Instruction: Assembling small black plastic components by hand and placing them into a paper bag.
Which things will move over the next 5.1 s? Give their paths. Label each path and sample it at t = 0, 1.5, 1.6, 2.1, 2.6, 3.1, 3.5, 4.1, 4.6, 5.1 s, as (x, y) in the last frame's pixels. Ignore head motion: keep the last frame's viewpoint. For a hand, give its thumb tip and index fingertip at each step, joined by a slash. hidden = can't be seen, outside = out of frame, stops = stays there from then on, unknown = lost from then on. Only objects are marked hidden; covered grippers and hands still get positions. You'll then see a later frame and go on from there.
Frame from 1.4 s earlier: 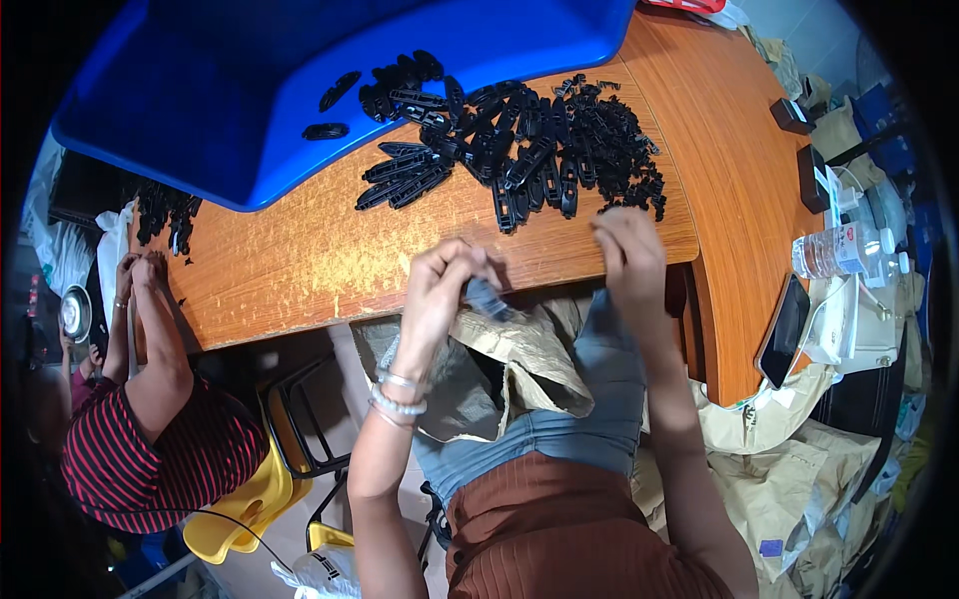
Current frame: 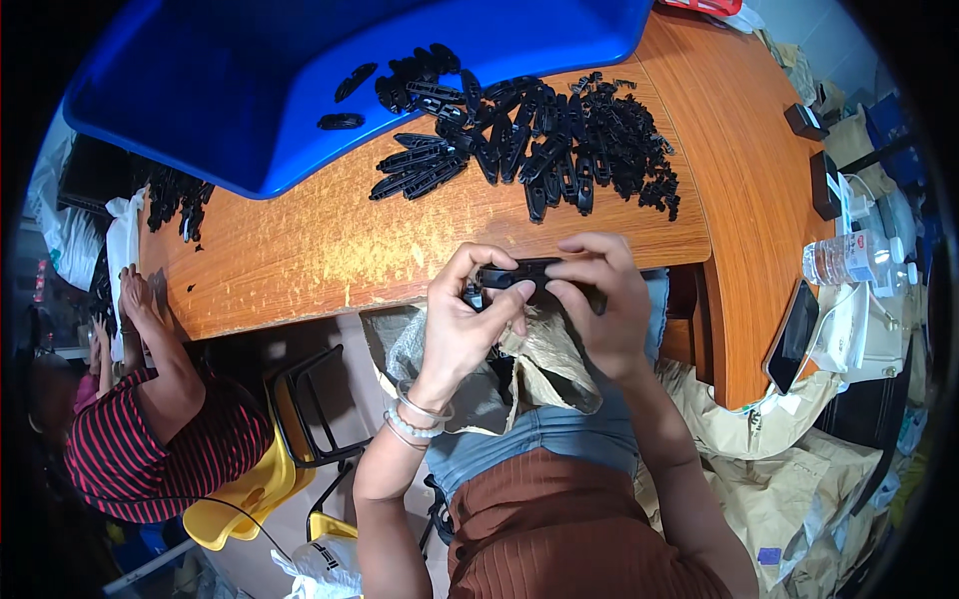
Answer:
black oblong plastic shell: hidden (513, 169) (506, 175) (514, 258) (523, 280) (527, 281) (489, 291) hidden hidden hidden
black oblong plastic shell: hidden (527, 211) (527, 205) (527, 205) (527, 205) (527, 205) (527, 205) (536, 221) (525, 257) (528, 271)
small black plastic insert: hidden (600, 191) (607, 192) (559, 246) hidden hidden hidden hidden hidden hidden
left hand: (525, 289)/(511, 271) (513, 203)/(520, 174) (503, 199)/(504, 189) (533, 274)/(525, 241) (535, 295)/(525, 263) (531, 292)/(526, 272) (507, 242)/(503, 243) (523, 231)/(515, 225) (527, 272)/(518, 245) (532, 283)/(521, 265)
right hand: (559, 282)/(558, 263) (613, 204)/(619, 197) (623, 206)/(626, 196) (581, 255)/(575, 243) (568, 280)/(562, 268) (558, 290)/(557, 267) (606, 193)/(604, 182) (586, 196)/(584, 180) (571, 251)/(561, 240) (555, 289)/(552, 256)

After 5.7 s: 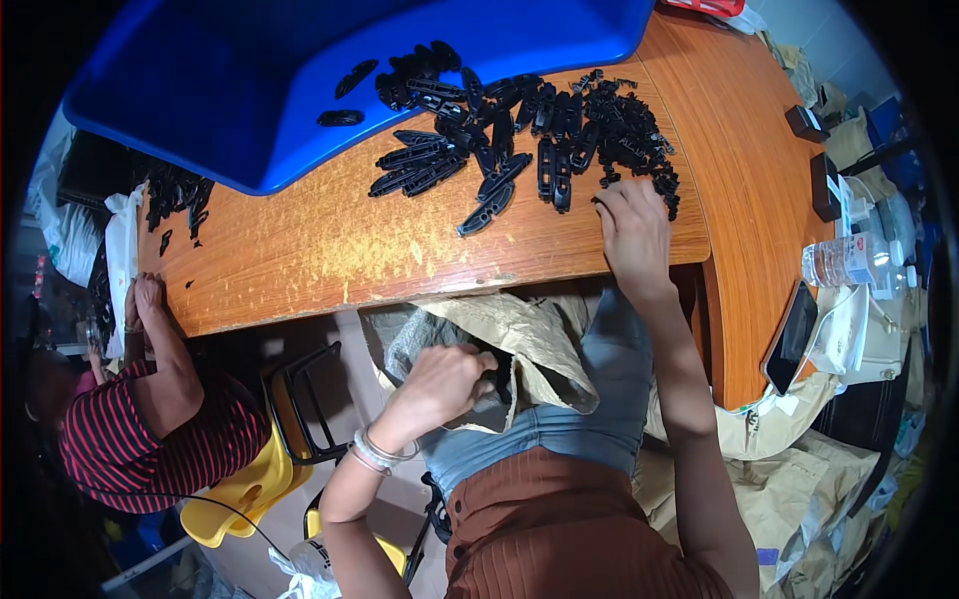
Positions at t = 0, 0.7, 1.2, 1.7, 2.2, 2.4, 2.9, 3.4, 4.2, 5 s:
black oblong plastic shell: (485, 211) (524, 256) (524, 275) (469, 221) hidden hidden hidden hidden hidden hidden
black oblong plastic shell: (503, 177) (503, 177) (503, 177) (503, 177) (510, 197) (503, 200) (527, 254) (514, 281) hidden hidden
black oblong plastic shell: (545, 169) (545, 169) (545, 169) (545, 169) (545, 169) (545, 169) (545, 169) (545, 169) (545, 156) (539, 251)
small black plastic insert: (598, 201) (567, 249) hidden hidden hidden hidden hidden hidden hidden hidden
small black plastic insert: hidden hidden hidden hidden (597, 181) (589, 198) (552, 248) hidden hidden hidden
small black plastic insert: hidden hidden hidden hidden hidden hidden hidden hidden (598, 198) (566, 252)
left hand: (469, 377)/(482, 361) (529, 269)/(530, 246) (532, 290)/(532, 262) (507, 205)/(492, 208) (499, 221)/(505, 209) (500, 212)/(487, 196) (535, 269)/(528, 244) (516, 292)/(512, 278) (544, 180)/(543, 170) (553, 263)/(549, 238)
right hand: (608, 205)/(604, 197) (588, 250)/(577, 232) (565, 281)/(560, 260) (622, 183)/(625, 175) (615, 181)/(608, 165) (611, 201)/(602, 185) (572, 245)/(568, 234) (542, 292)/(539, 261) (609, 206)/(615, 199) (588, 249)/(591, 240)

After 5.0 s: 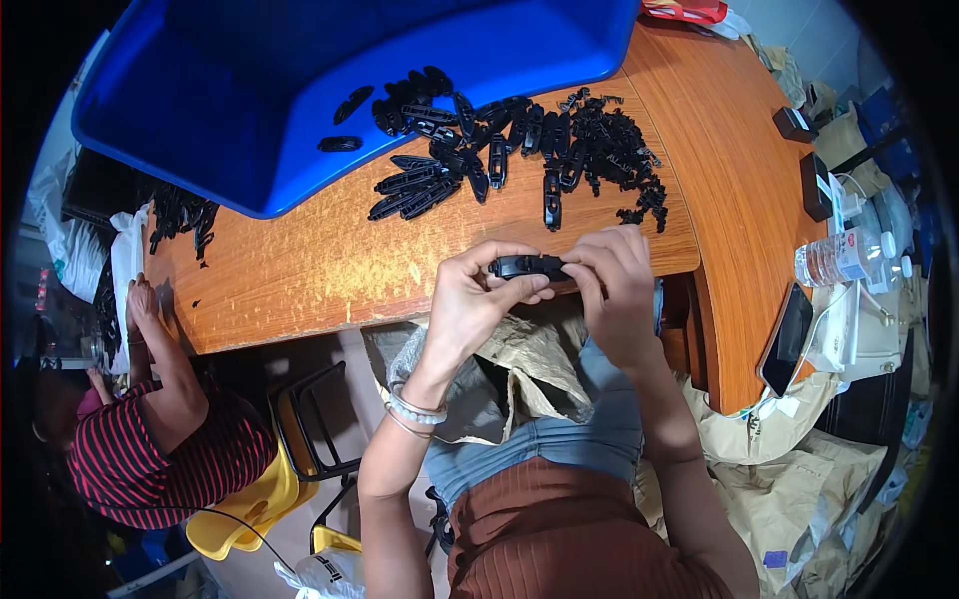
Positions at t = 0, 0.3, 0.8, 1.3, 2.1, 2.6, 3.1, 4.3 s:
black oblong plastic shell: (524, 268) (536, 280) (522, 215) hidden hidden hidden hidden hidden
black oblong plastic shell: (551, 199) (551, 199) (551, 199) (553, 257) (463, 312) hidden hidden hidden
small black plastic insert: hidden hidden (629, 231) (575, 254) hidden hidden hidden hidden
small black plastic insert: hidden hidden hidden hidden hidden hidden (580, 204) (472, 287)
left hand: (542, 279)/(537, 255) (544, 293)/(545, 272) (560, 220)/(533, 213) (543, 265)/(538, 247) (490, 327)/(488, 313) (484, 237)/(481, 232) (504, 166)/(505, 151) (486, 151)/(466, 129)
right hand: (575, 264)/(577, 255) (567, 295)/(564, 273) (640, 238)/(646, 228) (596, 263)/(595, 250) (542, 303)/(529, 286) (573, 177)/(578, 168) (585, 205)/(579, 195) (491, 291)/(483, 277)

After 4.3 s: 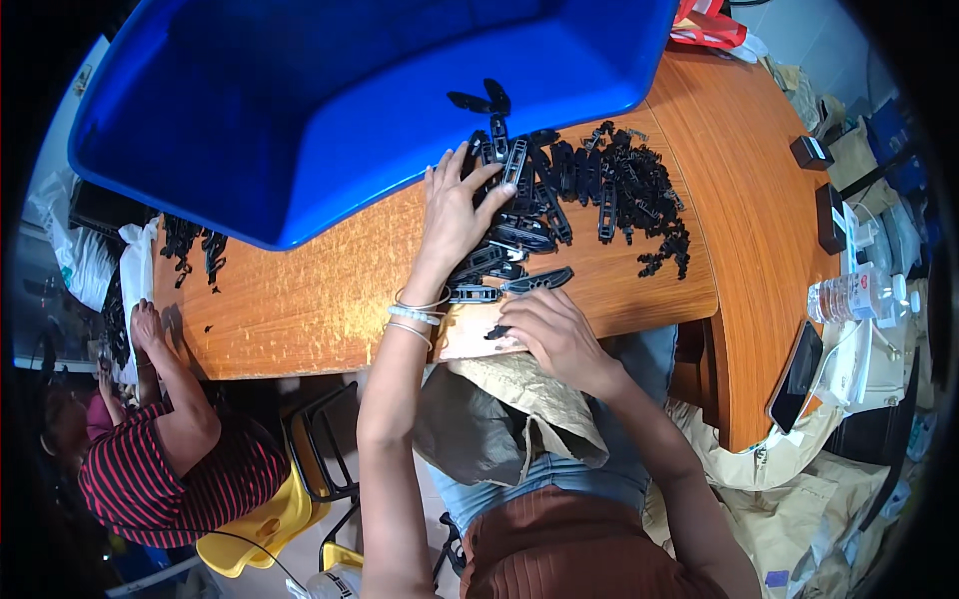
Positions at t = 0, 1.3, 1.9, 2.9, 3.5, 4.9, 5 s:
black oblong plastic shell: (474, 294) (528, 364) (533, 365) hidden hidden hidden hidden
black oblong plastic shell: (538, 282) (538, 282) (538, 282) (581, 314) (553, 350) hidden hidden
small black plastic insert: (498, 332) (552, 361) hidden hidden hidden hidden hidden
small black plastic insert: hidden hidden hidden (595, 319) (578, 342) hidden hidden
left hand: (513, 191)/(492, 164) (534, 382)/(525, 352) (531, 375)/(522, 358) (569, 316)/(566, 295) (564, 367)/(563, 342) (467, 319)/(459, 295) (478, 325)/(471, 294)
right hand: (517, 337)/(510, 322) (569, 355)/(565, 351) (553, 376)/(550, 354) (611, 321)/(600, 307) (599, 345)/(598, 333) (653, 260)/(656, 249) (640, 257)/(643, 246)

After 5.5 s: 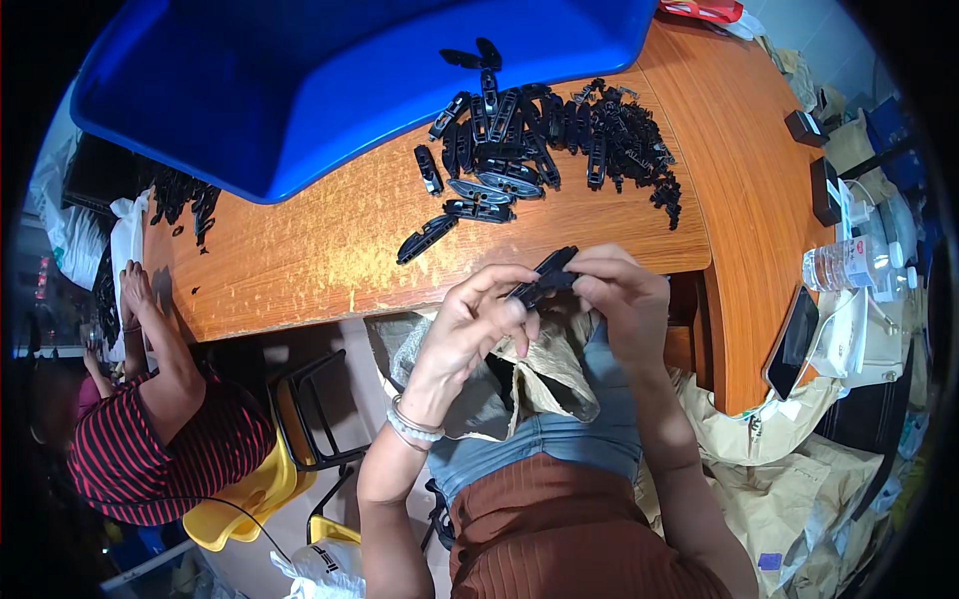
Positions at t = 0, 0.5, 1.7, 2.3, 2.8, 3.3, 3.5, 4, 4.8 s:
black oblong plastic shell: (542, 279) (529, 303) (530, 312) hidden hidden hidden hidden hidden hidden
black oblong plastic shell: (426, 238) (426, 238) (426, 238) (442, 238) (492, 262) (516, 301) (507, 304) (471, 332) hidden
black oblong plastic shell: (478, 211) (478, 211) (478, 211) (478, 211) (478, 211) (478, 211) (478, 211) (478, 211) (516, 251)
black oblong plastic shell: (481, 192) (481, 192) (481, 192) (481, 192) (481, 192) (481, 192) (481, 192) (481, 192) (505, 228)
small black plastic insert: hidden hidden hidden hidden (598, 253) (540, 295) hidden hidden hidden
left hand: (517, 297)/(532, 274) (534, 317)/(536, 284) (526, 324)/(527, 307) (429, 255)/(413, 250) (483, 283)/(472, 268) (521, 322)/(512, 292) (525, 320)/(515, 294) (490, 341)/(496, 328) (488, 260)/(503, 226)
right hand: (583, 280)/(571, 262) (570, 297)/(563, 286) (553, 327)/(551, 296) (641, 228)/(647, 219) (606, 241)/(597, 223) (562, 298)/(555, 285) (556, 302)/(548, 289) (537, 319)/(528, 292) (589, 236)/(587, 218)

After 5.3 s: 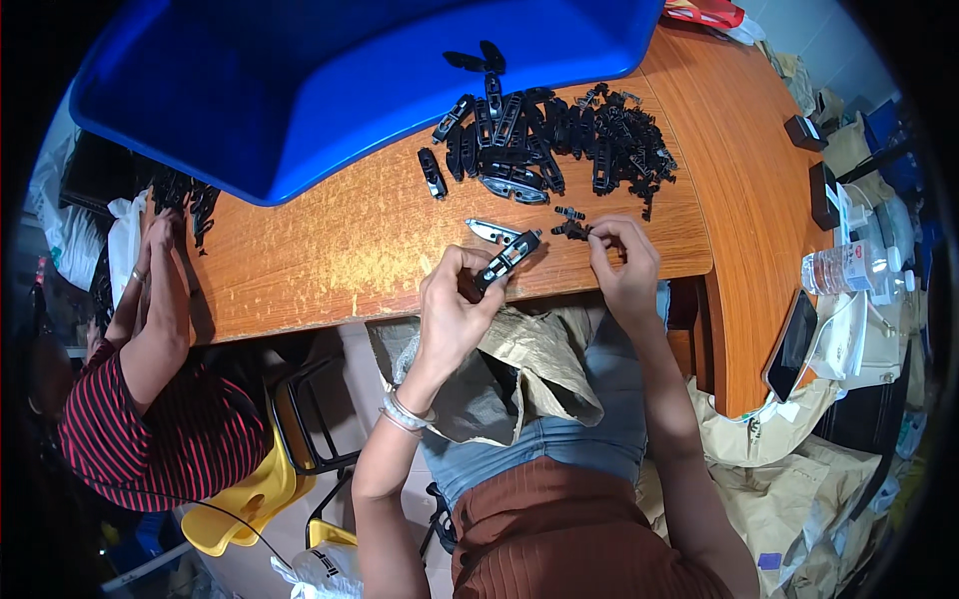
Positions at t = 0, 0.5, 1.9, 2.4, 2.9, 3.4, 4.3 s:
black oblong plastic shell: (508, 258) (533, 287) hidden hidden hidden hidden hidden
black oblong plastic shell: (493, 232) (493, 232) (508, 238) (549, 265) (524, 299) (514, 302) hidden
small black plastic insert: hidden (582, 235) (572, 241) (565, 273) (548, 295) hidden hidden
small black plastic insert: hidden (562, 229) (562, 229) (562, 229) (562, 229) (562, 229) (554, 253)
left hand: (500, 282)/(484, 273) (526, 304)/(512, 275) (488, 237)/(489, 215) (539, 291)/(534, 273) (539, 314)/(529, 288) (516, 316)/(516, 302) (427, 182)/(410, 187)
right hand: (592, 240)/(595, 232) (550, 278)/(543, 266) (579, 245)/(577, 233) (581, 271)/(569, 255) (569, 297)/(563, 286) (544, 314)/(542, 283) (563, 244)/(552, 232)

